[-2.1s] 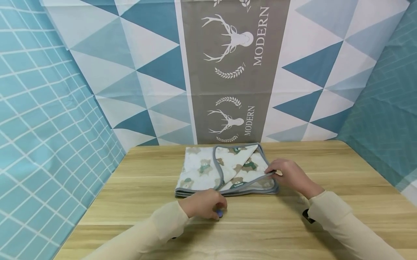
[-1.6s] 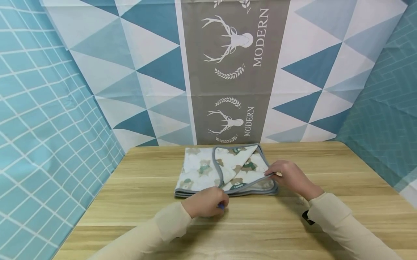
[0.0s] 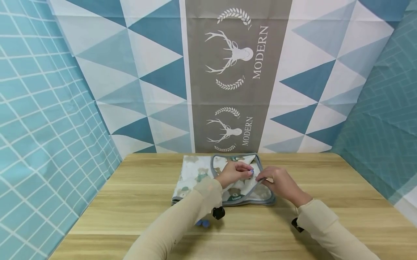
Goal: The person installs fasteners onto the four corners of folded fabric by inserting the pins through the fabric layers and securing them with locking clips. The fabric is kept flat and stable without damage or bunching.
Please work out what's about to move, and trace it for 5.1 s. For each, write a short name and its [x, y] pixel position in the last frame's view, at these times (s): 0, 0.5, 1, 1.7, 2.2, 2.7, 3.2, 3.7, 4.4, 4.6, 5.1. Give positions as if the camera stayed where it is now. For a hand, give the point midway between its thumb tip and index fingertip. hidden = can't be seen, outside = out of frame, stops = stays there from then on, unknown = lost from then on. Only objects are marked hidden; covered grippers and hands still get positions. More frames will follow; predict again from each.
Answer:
round blue fastener: [251, 172] [252, 174] [250, 175] [253, 177] [258, 175] hidden hidden hidden [220, 160] stops
left hand: [250, 172] [251, 174] [249, 174] [252, 178] [253, 182] [247, 177] [207, 167] [205, 170] [255, 198] stops
right hand: [255, 183] [256, 184] [255, 184] [255, 185] [258, 182] [259, 177] [274, 180] [280, 182] [288, 205] [291, 210] [290, 211]

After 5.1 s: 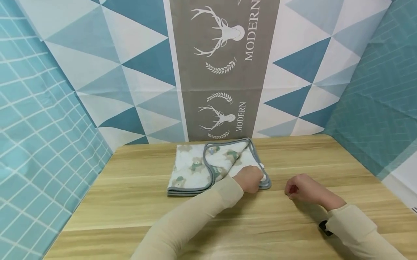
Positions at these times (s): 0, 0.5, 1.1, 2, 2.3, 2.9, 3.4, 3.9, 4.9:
round blue fastener: [202, 214] [202, 214] [202, 214] [202, 214] [202, 214] [202, 214] [202, 214] [202, 211] [219, 173]
left hand: [252, 185] [258, 178] [241, 151] [233, 153] [236, 154] [241, 157] [237, 164] [212, 206] [219, 176]
right hand: [286, 197] [280, 192] [269, 179] [241, 162] [240, 161] [241, 153] [244, 163] [251, 166] [251, 166]

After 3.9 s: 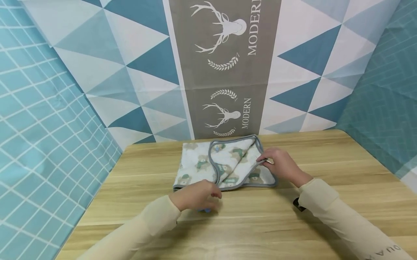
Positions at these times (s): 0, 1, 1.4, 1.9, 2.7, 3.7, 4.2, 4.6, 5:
round blue fastener: [208, 209] [224, 172] [237, 154] [246, 154] [245, 154] [251, 158] hidden hidden hidden
left hand: [216, 204] [222, 174] [234, 155] [244, 154] [244, 155] [248, 159] [249, 159] [215, 144] [207, 157]
right hand: [256, 164] [255, 164] [253, 163] [250, 162] [248, 163] [251, 163] [255, 159] [266, 157] [274, 163]

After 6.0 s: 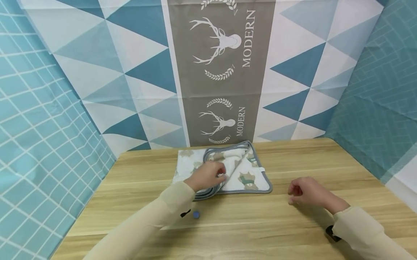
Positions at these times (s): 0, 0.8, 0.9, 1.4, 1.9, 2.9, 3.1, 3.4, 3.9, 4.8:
bear-print blanket with gray trim: [222, 172] [220, 172] [220, 172] [218, 173] [212, 170] [209, 171] [209, 171] [208, 171] [209, 172] [213, 171]
left hand: [223, 178] [255, 192] [257, 192] [254, 188] [245, 170] [241, 163] [242, 163] [243, 162] [244, 163] [197, 216]
right hand: [287, 201] [290, 203] [289, 202] [281, 195] [267, 184] [246, 168] [247, 168] [246, 167] [247, 159] [248, 167]

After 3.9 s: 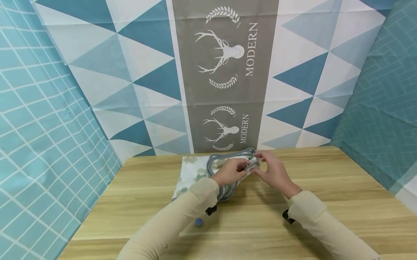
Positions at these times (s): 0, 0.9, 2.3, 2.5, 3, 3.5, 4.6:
round blue fastener: [199, 222] [201, 216] [228, 176] [232, 171] [242, 166] [243, 165] [248, 168]
left hand: [247, 170] [200, 222] [226, 180] [231, 174] [241, 167] stops
right hand: [250, 165] [251, 173] [252, 173] [251, 173] [247, 172] stops

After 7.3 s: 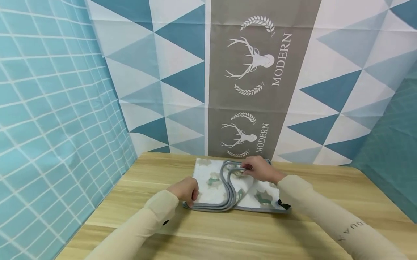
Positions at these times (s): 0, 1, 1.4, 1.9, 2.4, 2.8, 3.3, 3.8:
round blue fastener: hidden [231, 167] [231, 167] [231, 167] [231, 168] [253, 169] hidden hidden
right hand: [239, 173] [282, 195] [251, 177] [229, 165] [233, 168] [253, 168] [281, 183] [256, 175]

